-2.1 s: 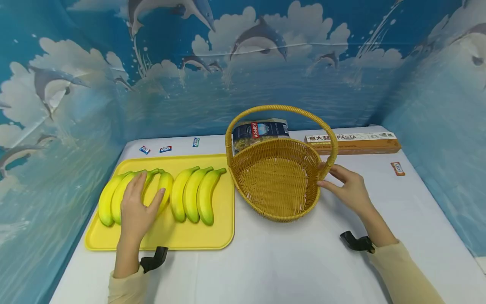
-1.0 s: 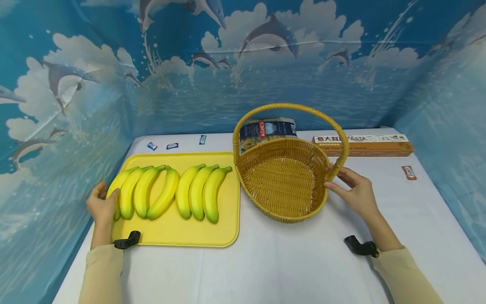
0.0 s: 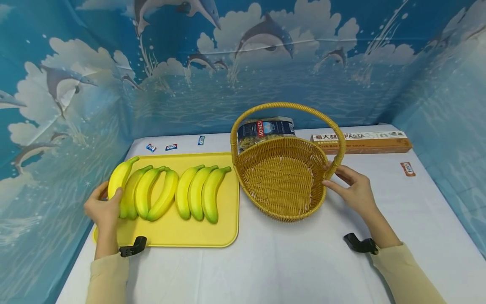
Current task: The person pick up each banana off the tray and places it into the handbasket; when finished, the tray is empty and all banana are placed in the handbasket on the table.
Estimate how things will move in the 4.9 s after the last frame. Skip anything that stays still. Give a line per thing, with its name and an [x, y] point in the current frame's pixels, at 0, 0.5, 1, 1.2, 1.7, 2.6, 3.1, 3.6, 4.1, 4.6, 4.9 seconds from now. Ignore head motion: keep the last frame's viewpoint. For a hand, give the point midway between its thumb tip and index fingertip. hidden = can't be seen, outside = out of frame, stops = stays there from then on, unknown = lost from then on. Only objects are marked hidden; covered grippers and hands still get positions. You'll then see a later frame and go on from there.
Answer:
yellow banana: [117, 180] [200, 180] [264, 165] [268, 163] [265, 162] [262, 160] [264, 171] [254, 170] stops
left hand: [121, 183] [207, 177] [271, 161] [274, 160] [270, 161] [266, 161] [266, 161] [227, 165] [130, 166] [128, 181] [132, 187]

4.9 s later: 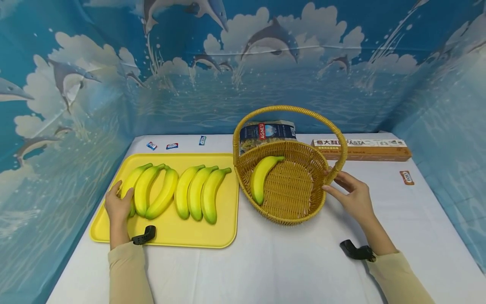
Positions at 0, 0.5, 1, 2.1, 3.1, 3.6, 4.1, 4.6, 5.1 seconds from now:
yellow banana: [129, 184] [128, 183] [150, 158] [276, 166] [277, 174] [272, 183] stops
left hand: [132, 184] [129, 184] [154, 162] [282, 163] [281, 171] [285, 174] [170, 164] [138, 170] [149, 182]

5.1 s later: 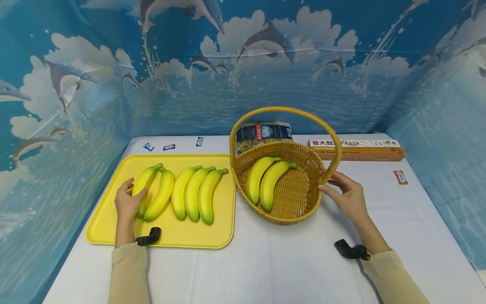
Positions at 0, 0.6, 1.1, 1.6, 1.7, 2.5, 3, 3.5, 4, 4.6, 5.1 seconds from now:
yellow banana: [141, 186] [141, 183] [156, 167] [251, 182] [265, 181] [289, 179] [289, 183] [290, 187] stops
left hand: [146, 183] [143, 182] [161, 168] [258, 179] [272, 177] [295, 178] [295, 182] [288, 180] [159, 165] [162, 174] [172, 186]

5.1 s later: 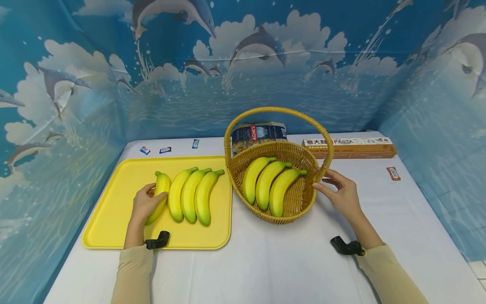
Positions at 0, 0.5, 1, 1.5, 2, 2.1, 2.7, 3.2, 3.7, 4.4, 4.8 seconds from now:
yellow banana: [161, 194] [160, 182] [246, 177] [297, 175] [300, 187] [298, 190] [296, 195] stops
yellow banana: [175, 193] [175, 193] [175, 193] [175, 193] [175, 193] [175, 193] [175, 193] [175, 193] [179, 186] [186, 175] [254, 178]
left hand: [168, 188] [167, 178] [252, 181] [305, 180] [309, 192] [306, 191] [189, 171] [180, 178] [183, 184] [190, 176] [259, 170]

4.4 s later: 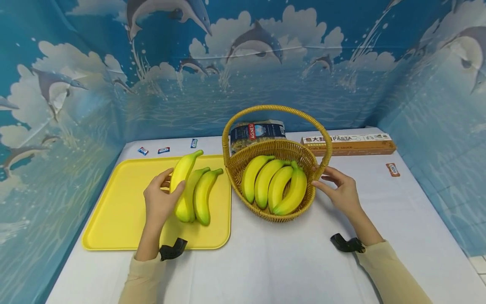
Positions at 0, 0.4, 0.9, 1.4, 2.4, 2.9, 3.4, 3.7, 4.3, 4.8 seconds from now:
yellow banana: [180, 175] [249, 177] [259, 159] [257, 161] [254, 173] stops
yellow banana: [188, 194] [188, 194] [188, 194] [188, 194] [188, 194] [189, 189] [187, 186] [191, 179] [261, 168] [266, 169]
left hand: [188, 175] [258, 168] [262, 160] [260, 160] [190, 178] [195, 184] [193, 184] [198, 178] [270, 165] [274, 166]

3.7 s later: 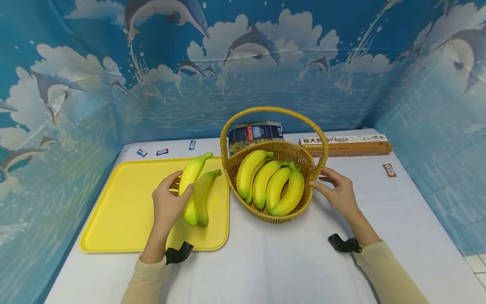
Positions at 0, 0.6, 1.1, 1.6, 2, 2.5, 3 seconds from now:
yellow banana: [188, 179] [259, 168] [264, 170] [256, 177] stops
left hand: [196, 178] [268, 165] [271, 167] [238, 172] [201, 175] [206, 180] [207, 186]

